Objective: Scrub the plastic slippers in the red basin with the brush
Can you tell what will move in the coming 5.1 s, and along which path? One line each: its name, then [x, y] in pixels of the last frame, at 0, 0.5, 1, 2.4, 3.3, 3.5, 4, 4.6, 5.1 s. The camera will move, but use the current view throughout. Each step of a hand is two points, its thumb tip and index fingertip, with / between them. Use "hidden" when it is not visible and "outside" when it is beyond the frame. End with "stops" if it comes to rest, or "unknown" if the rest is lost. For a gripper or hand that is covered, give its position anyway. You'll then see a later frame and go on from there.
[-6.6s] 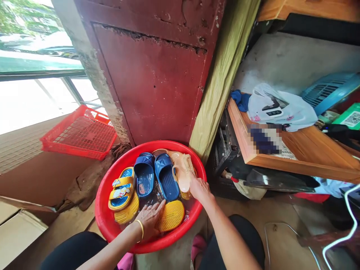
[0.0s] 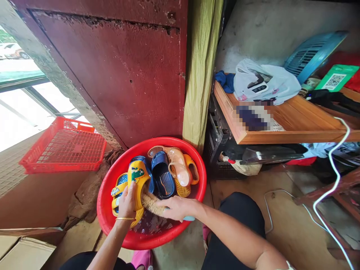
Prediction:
scrub brush with light blue handle: [154, 205] [168, 168] hidden [174, 147] [163, 172] [156, 182] [165, 166] [156, 165] [148, 200]
yellow slipper with green crocodile: [138, 186] [139, 174] [155, 175] [157, 166] [187, 160] stops
dark blue slide slipper: [141, 164] [141, 164] [141, 164] [141, 164] [125, 170] [123, 167] [133, 166] [132, 170] [127, 174]
dark blue slide slipper: [162, 175] [162, 175] [162, 175] [162, 175] [162, 175] [162, 175] [151, 189] [141, 172] [144, 168]
left hand: [136, 183]/[139, 183] [138, 184]/[131, 177] [159, 193]/[148, 174] [146, 176]/[146, 164] [126, 184]/[128, 177] [117, 184]/[117, 176] [127, 185]/[128, 176] [126, 187]/[121, 172] [139, 203]/[125, 188]
right hand: [163, 214]/[154, 207] [172, 190]/[172, 172] unknown

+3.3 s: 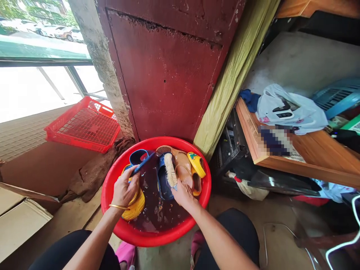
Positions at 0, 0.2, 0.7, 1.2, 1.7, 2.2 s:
scrub brush with light blue handle: [171, 173] [161, 180] [175, 167] [170, 164] [150, 196] [167, 182]
dark blue slide slipper: [164, 180] [164, 180] [159, 186] [156, 167] [159, 164] [159, 164]
left hand: [138, 174]/[140, 168] [132, 173]/[132, 165] [136, 175]/[138, 167] [134, 178]/[133, 162] [141, 196]/[131, 178] [137, 195]/[132, 177]
right hand: [172, 191]/[174, 180] [169, 199]/[172, 179] [174, 191]/[171, 180] [163, 182]/[166, 178] [155, 227]/[160, 192] [173, 206]/[168, 193]

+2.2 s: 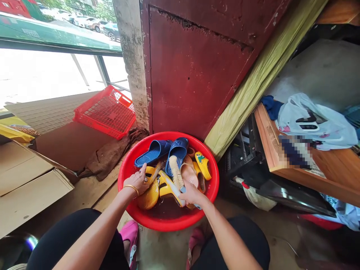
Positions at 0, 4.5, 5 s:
scrub brush with light blue handle: [177, 175] [178, 175] [193, 161]
yellow two-strap sandal with white edge: [170, 188] [176, 141] [176, 141]
right hand: [180, 198]/[176, 185] [185, 192]/[187, 174] [197, 180]/[200, 165]

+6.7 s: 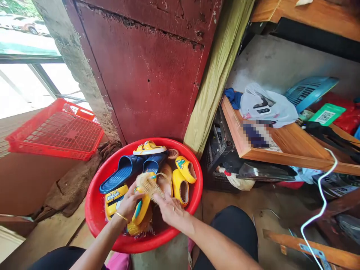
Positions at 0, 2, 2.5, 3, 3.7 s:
scrub brush with light blue handle: [150, 186] [159, 207] [159, 204] [170, 201] [171, 170]
yellow slipper with teal insole: [142, 202] [147, 203] [149, 198] [143, 190] [158, 191]
left hand: [147, 192]/[144, 180] [150, 191]/[147, 189] [150, 189]/[149, 187] [147, 187]/[141, 182] [163, 187]/[157, 177]
right hand: [162, 209]/[154, 195] [156, 210]/[153, 210] [163, 213]/[158, 209] [181, 218]/[173, 213] [183, 187]/[177, 175]

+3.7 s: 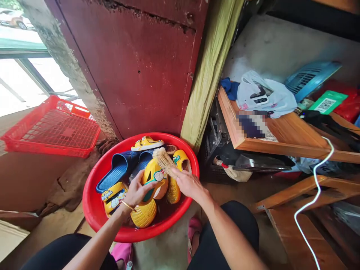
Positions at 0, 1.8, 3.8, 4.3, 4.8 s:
scrub brush with light blue handle: [165, 162] hidden [166, 158] [120, 185] [182, 145]
yellow slipper with teal insole: [152, 182] [130, 189] [169, 168] stops
yellow slipper with teal insole: [144, 214] hidden [132, 177] [148, 169] [161, 162]
left hand: [157, 178]/[152, 168] [136, 203]/[137, 177] [122, 167]/[138, 170] unknown

